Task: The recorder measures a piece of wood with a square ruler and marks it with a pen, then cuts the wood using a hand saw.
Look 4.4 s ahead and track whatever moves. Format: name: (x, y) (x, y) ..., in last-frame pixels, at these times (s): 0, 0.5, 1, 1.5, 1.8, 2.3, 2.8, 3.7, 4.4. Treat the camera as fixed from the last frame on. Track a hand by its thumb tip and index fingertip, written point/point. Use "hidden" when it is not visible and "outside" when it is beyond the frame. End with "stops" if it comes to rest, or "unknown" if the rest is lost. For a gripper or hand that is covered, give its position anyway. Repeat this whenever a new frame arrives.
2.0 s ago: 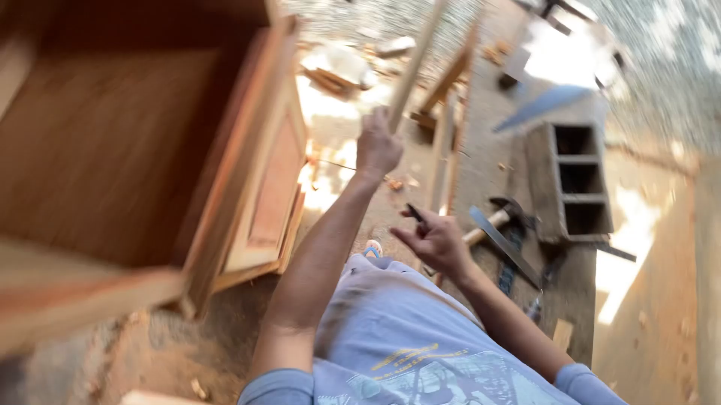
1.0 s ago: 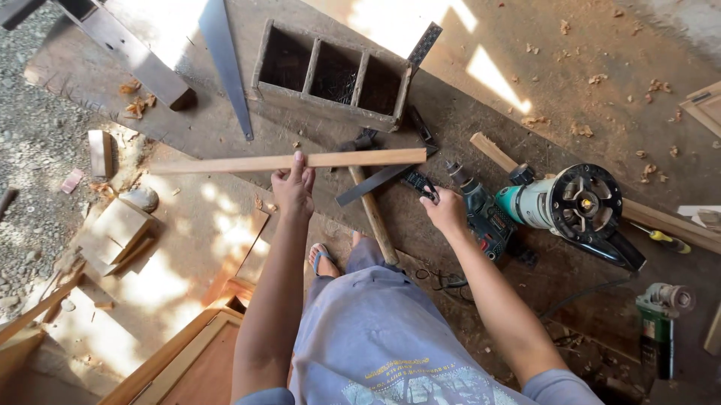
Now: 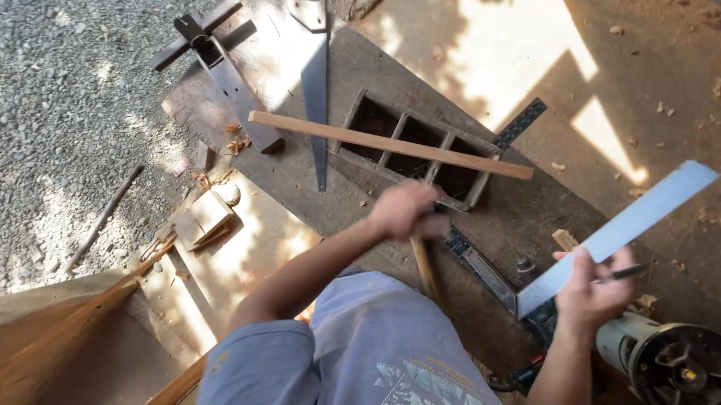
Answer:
long light wooden strip: (390, 145) (390, 145) (390, 145) (393, 141) (394, 141) (400, 140) (403, 140) (405, 138) (402, 152)
metal try square with dark handle: (580, 258) (537, 261) (497, 183) (504, 195) (503, 197) (504, 197) (503, 197) (533, 124) (528, 158)
silver pen with dark cap: (620, 273) (600, 254) (483, 250) (564, 244) (547, 197) (544, 193) (543, 191) (524, 237) (535, 248)
left hand: (442, 225)/(431, 204) (448, 261)/(480, 254) (482, 154)/(482, 135) (486, 158)/(492, 138) (486, 157)/(490, 139) (487, 156)/(489, 140) (487, 157)/(489, 141) (494, 176)/(484, 173) (462, 182)/(464, 171)
right hand: (572, 253)/(573, 258) (562, 240)/(568, 228) (469, 242)/(478, 255) (570, 226)/(554, 229) (544, 188)/(545, 181) (537, 184)/(537, 179) (534, 181)/(535, 176) (502, 226)/(505, 217) (527, 227)/(524, 231)

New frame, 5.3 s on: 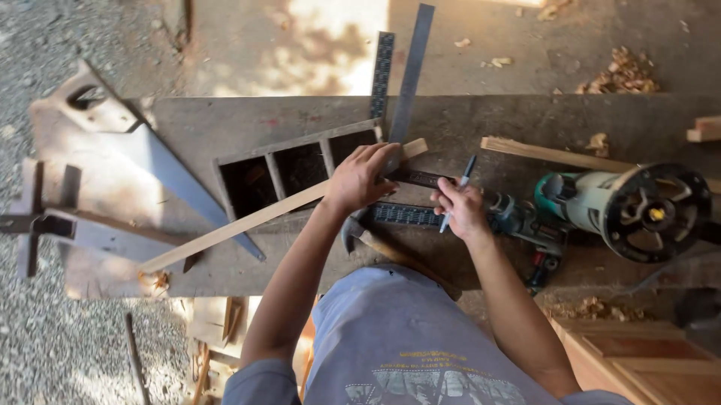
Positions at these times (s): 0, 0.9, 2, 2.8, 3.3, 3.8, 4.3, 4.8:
long light wooden strip: (284, 207) (299, 190) (294, 185) (292, 189) (278, 207) (291, 216) (294, 209) (304, 200)
metal try square with dark handle: (401, 121) (412, 117) (414, 112) (414, 114) (492, 136) (428, 134) (406, 119) (407, 122)
silver pen with dark cap: (457, 194) (461, 199) (451, 142) (423, 169) (509, 176) (443, 184) (423, 171) (498, 153)
left hand: (396, 190)/(396, 143) (397, 173)/(401, 150) stops
right hand: (444, 182)/(442, 189) (442, 191)/(439, 192) (442, 135)/(440, 141) (420, 174)/(432, 169) (491, 185)/(509, 173) (435, 195)/(440, 184) (416, 186)/(425, 170) (500, 137)/(478, 146)

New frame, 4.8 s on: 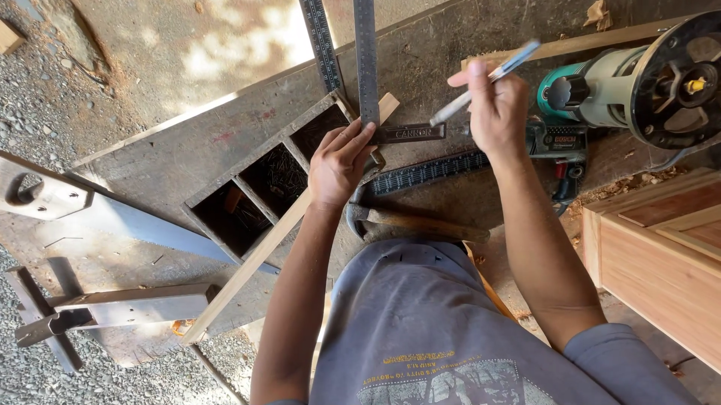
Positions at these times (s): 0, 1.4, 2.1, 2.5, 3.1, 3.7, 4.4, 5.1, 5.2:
long light wooden strip: (290, 220) (283, 229) (279, 241) (283, 232) stops
metal try square with dark handle: (367, 85) (368, 83) (387, 82) (368, 80) stops
silver pen with dark cap: (484, 83) (397, 133) (416, 128) (402, 129) (460, 94) (425, 94) (430, 92) (436, 97) (423, 129)
left hand: (374, 146)/(373, 122) (371, 148)/(369, 124) (384, 164)/(367, 115) (376, 150)/(373, 125) stops
right hand: (481, 65)/(459, 81) (400, 142)/(406, 129) (417, 137)/(418, 133) (399, 150)/(402, 129) (440, 84)/(433, 95) (398, 98)/(400, 106) (400, 96)/(402, 106) (408, 92)/(407, 100) (403, 117)/(407, 113)

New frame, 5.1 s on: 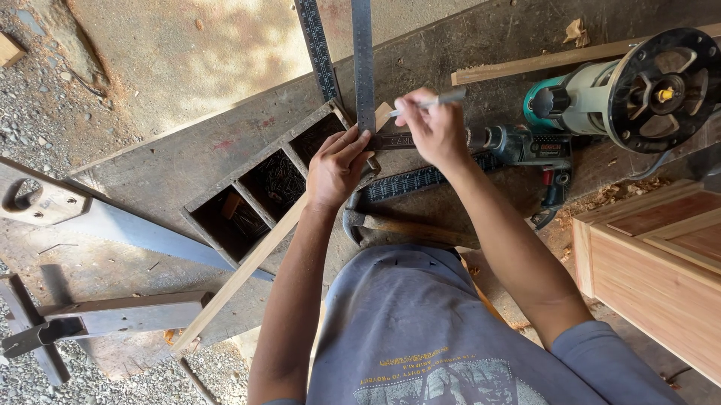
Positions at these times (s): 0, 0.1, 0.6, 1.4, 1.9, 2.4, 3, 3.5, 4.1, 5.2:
metal try square with dark handle: (364, 88) (365, 88) (364, 90) (363, 89) (364, 89) (363, 91) (362, 91) (377, 91) (448, 110) (348, 113)
silver pen with dark cap: (428, 105) (416, 134) (405, 153) (438, 145) (419, 135) (425, 118) (425, 94) (420, 144) (494, 174) (398, 201)
left hand: (369, 152)/(368, 130) (370, 152)/(369, 130) (368, 154)/(368, 132) (369, 153)/(368, 132) (369, 152)/(368, 133) (368, 152)/(367, 131) (368, 152)/(367, 132) (370, 158)/(357, 126) (325, 138)/(333, 118) (364, 156)/(368, 152)
right hand: (402, 100)/(401, 108) (398, 123)/(402, 120) (393, 150)/(396, 131) (412, 130)/(414, 122) (392, 122)/(392, 113) (396, 119)/(394, 124) (395, 104)/(393, 111) (403, 144)/(407, 128) (474, 156)/(480, 146) (374, 202)/(382, 187)

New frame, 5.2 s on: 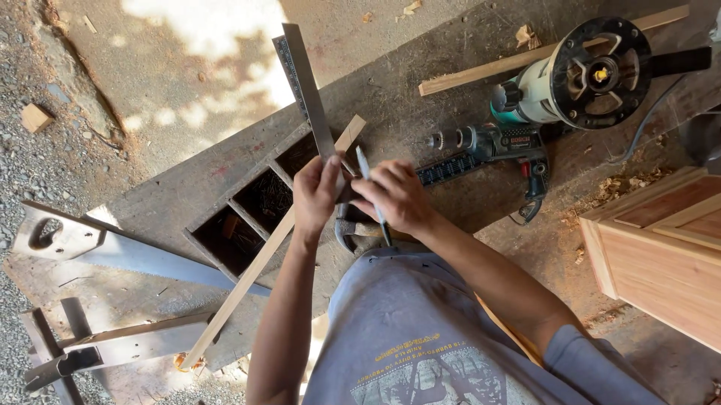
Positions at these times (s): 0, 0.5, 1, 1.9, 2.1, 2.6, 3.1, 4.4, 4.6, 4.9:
long light wooden strip: (273, 243) (275, 237) (276, 233) (276, 234) (275, 235) (276, 233) (275, 232) (278, 244) (285, 242) (289, 241)
metal try square with dark handle: (319, 121) (335, 100) (325, 93) (317, 90) (316, 91) (314, 92) (314, 89) (387, 90) (333, 113) (348, 97)
silver pen with dark cap: (374, 196) (384, 153) (374, 136) (385, 88) (370, 112) (363, 117) (364, 96) (439, 121) (393, 127) (391, 124)
left hand: (337, 157)/(344, 156) (359, 167)/(343, 134) (348, 157)/(340, 137) (348, 155)/(342, 138) (348, 156)/(342, 138) (346, 156)/(341, 139) (346, 155)/(342, 137) (348, 154)/(335, 147) (351, 155)/(329, 134) (362, 174)/(357, 138)
right hand: (353, 199)/(358, 184) (368, 169)/(367, 145) (366, 157)/(364, 134) (383, 109)/(378, 104) (363, 119)/(363, 115) (358, 126)/(358, 123) (360, 109)/(359, 111) (425, 143)/(430, 151) (377, 161)/(386, 167) (358, 161)/(366, 168)

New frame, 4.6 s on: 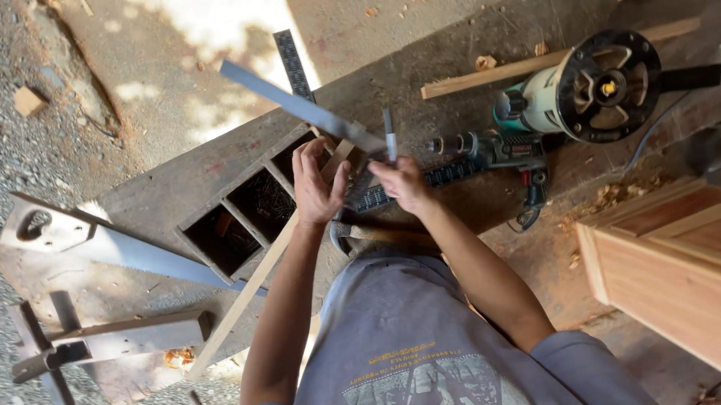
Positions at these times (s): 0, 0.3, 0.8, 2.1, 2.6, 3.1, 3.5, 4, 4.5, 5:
long light wooden strip: (276, 250) (280, 249) (350, 141) (294, 243) (294, 336) outside outside outside outside outside
metal try square with dark handle: (329, 121) (344, 108) (377, 96) (420, 112) (407, 182) (359, 235) (292, 351) hidden hidden hidden
silver pen with dark cap: (390, 138) (388, 135) (478, 85) (460, 144) (441, 212) (391, 298) (338, 390) hidden hidden hidden
left hand: (347, 163)/(324, 140) (358, 181)/(354, 144) (356, 174)/(359, 145) (323, 209)/(312, 187) (297, 296)/(283, 277) (206, 402)/(198, 381) outside outside outside outside
right hand: (374, 168)/(382, 174) (354, 166)/(362, 174) (416, 119)/(405, 129) (422, 159)/(412, 166) (430, 191)/(431, 202) (374, 239)/(392, 228) (195, 364)/(200, 352) (51, 379)/(48, 364) outside outside

